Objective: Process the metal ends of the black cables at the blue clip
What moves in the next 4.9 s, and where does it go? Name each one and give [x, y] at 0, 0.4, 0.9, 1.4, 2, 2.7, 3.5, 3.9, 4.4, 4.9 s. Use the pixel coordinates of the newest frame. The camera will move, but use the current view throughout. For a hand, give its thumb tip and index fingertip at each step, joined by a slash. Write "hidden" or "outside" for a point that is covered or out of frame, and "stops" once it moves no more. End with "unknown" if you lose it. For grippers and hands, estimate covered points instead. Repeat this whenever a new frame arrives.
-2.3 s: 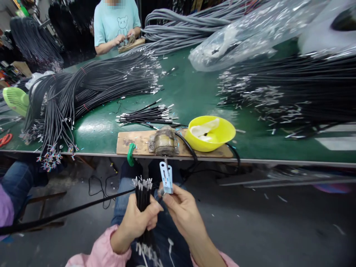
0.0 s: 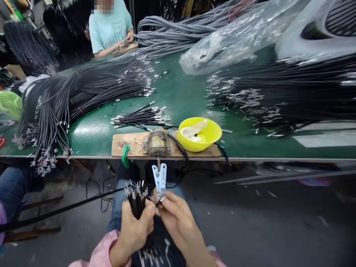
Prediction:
bundle of short black cables: [140, 218] [141, 220] [137, 214] [135, 206] [137, 216] [141, 219] [139, 217] [139, 215] [140, 216] [134, 210]
left hand: [152, 202]/[151, 210] [154, 203]/[153, 216] [158, 205]/[155, 205] [159, 199]/[153, 198] [155, 202]/[158, 200] [154, 204]/[151, 210] [154, 198]/[146, 205] [153, 199]/[148, 205] [151, 197]/[151, 206] [160, 208]/[152, 207]
right hand: [159, 196]/[154, 197] [157, 197]/[154, 199] [157, 198]/[155, 201] [161, 165]/[151, 171] [172, 195]/[174, 204] [158, 200]/[153, 202] [161, 201]/[161, 197] [161, 194]/[160, 204] [156, 197]/[157, 203] [166, 173]/[156, 176]

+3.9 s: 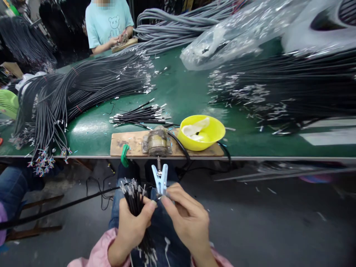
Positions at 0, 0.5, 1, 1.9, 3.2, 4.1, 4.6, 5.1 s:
bundle of short black cables: [138, 217] [139, 218] [133, 211] [139, 217] [141, 221] [133, 210] [138, 220] [136, 216]
left hand: [153, 199]/[147, 206] [150, 198]/[151, 207] [159, 209]/[152, 208] [155, 205]/[157, 202] [156, 206]/[151, 214] [154, 204]/[149, 206] [150, 204]/[150, 212] [156, 208]/[154, 215]
right hand: [161, 195]/[160, 205] [156, 198]/[157, 204] [166, 174]/[155, 177] [165, 199]/[170, 210] [160, 200]/[158, 207] [167, 181]/[151, 184] [160, 203]/[156, 204] [159, 204]/[156, 207]

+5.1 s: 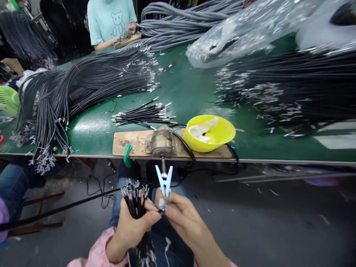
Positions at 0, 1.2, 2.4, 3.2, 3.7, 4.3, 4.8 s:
bundle of short black cables: [139, 218] [135, 228] [138, 207] [143, 221] [141, 221] stops
left hand: [159, 210]/[157, 217] [154, 231]/[148, 225] [161, 199]/[163, 207] [161, 220]/[160, 223] [155, 208]/[157, 216] [162, 211]/[153, 210] [158, 207]/[151, 208]
right hand: [162, 206]/[159, 209] [165, 207]/[169, 221] [166, 168]/[155, 176] [161, 203]/[165, 220] [164, 203]/[156, 208] [164, 205]/[161, 210] [169, 203]/[169, 202]

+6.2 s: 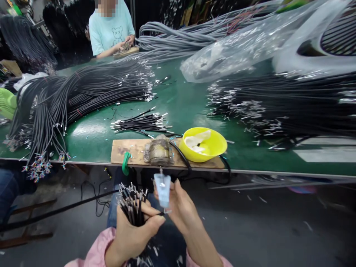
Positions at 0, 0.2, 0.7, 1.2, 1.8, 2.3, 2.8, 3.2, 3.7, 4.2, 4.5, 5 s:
bundle of short black cables: [135, 218] [136, 224] [139, 231] [140, 229] [137, 225] [133, 217] [140, 229] [140, 233] [140, 232] [141, 232] [139, 230] [135, 223]
left hand: [162, 213]/[162, 221] [156, 215]/[162, 212] [159, 221]/[154, 224] [161, 220]/[153, 227] [164, 223]/[160, 224] [159, 209]/[158, 214] [158, 220]/[167, 231] [158, 222]/[154, 224] [156, 220]/[157, 233] [160, 223]/[148, 220] [163, 222]/[158, 231] [156, 217]/[156, 223]
right hand: [173, 179]/[155, 184] [170, 199]/[173, 209] [165, 210]/[162, 222] [162, 213]/[162, 220] [168, 213]/[159, 212] [167, 176]/[152, 184] [167, 212]/[172, 222] [164, 212]/[163, 224] [162, 214]/[158, 217] [167, 215]/[164, 222] [166, 217]/[158, 217] [162, 213]/[163, 204]

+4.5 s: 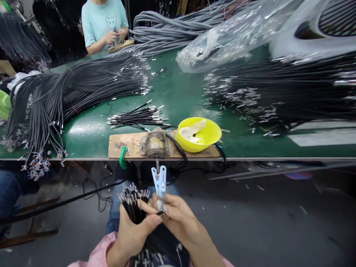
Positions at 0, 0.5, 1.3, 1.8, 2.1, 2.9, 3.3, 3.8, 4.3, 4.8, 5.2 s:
bundle of short black cables: [137, 221] [134, 215] [136, 216] [135, 218] [137, 221] [137, 218] [136, 213] [133, 206] [131, 212] [140, 205] [141, 211]
left hand: [161, 212]/[156, 221] [154, 208]/[155, 214] [154, 210]/[157, 219] [153, 207]/[152, 212] [153, 203]/[149, 212] [152, 201]/[148, 208] [164, 214]/[158, 216] [157, 197]/[155, 203] [145, 190]/[146, 187] [135, 178]/[134, 177] [143, 188]/[152, 194]
right hand: [162, 207]/[156, 208] [160, 203]/[160, 196] [159, 198]/[162, 187] [160, 203]/[160, 195] [158, 203]/[159, 189] [156, 203]/[157, 212] [163, 192]/[158, 195] [162, 167]/[146, 176] [160, 196]/[155, 194] [155, 205]/[154, 197] [163, 198]/[160, 198]

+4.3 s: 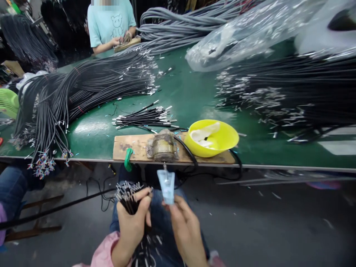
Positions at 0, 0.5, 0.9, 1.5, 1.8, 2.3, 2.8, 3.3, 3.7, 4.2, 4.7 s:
bundle of short black cables: [135, 217] [145, 209] [145, 216] [144, 226] [143, 226] [142, 225] [139, 220] [140, 211] [142, 221] [145, 226] [145, 226]
left hand: [150, 194]/[152, 191] [139, 181]/[138, 179] [148, 193]/[158, 199] [155, 208]/[157, 217] [155, 210]/[157, 221] [160, 212]/[153, 214] [165, 219]/[158, 220] [159, 208]/[152, 205] [156, 212]/[156, 219] [163, 220]/[158, 221] [156, 213]/[159, 224]
right hand: [166, 201]/[161, 199] [160, 210]/[160, 201] [169, 203]/[166, 202] [164, 203]/[161, 218] [164, 205]/[158, 206] [170, 209]/[164, 217] [171, 177]/[174, 192] [171, 171]/[155, 179] [175, 192]/[171, 197] [155, 204]/[159, 215] [165, 204]/[155, 207]

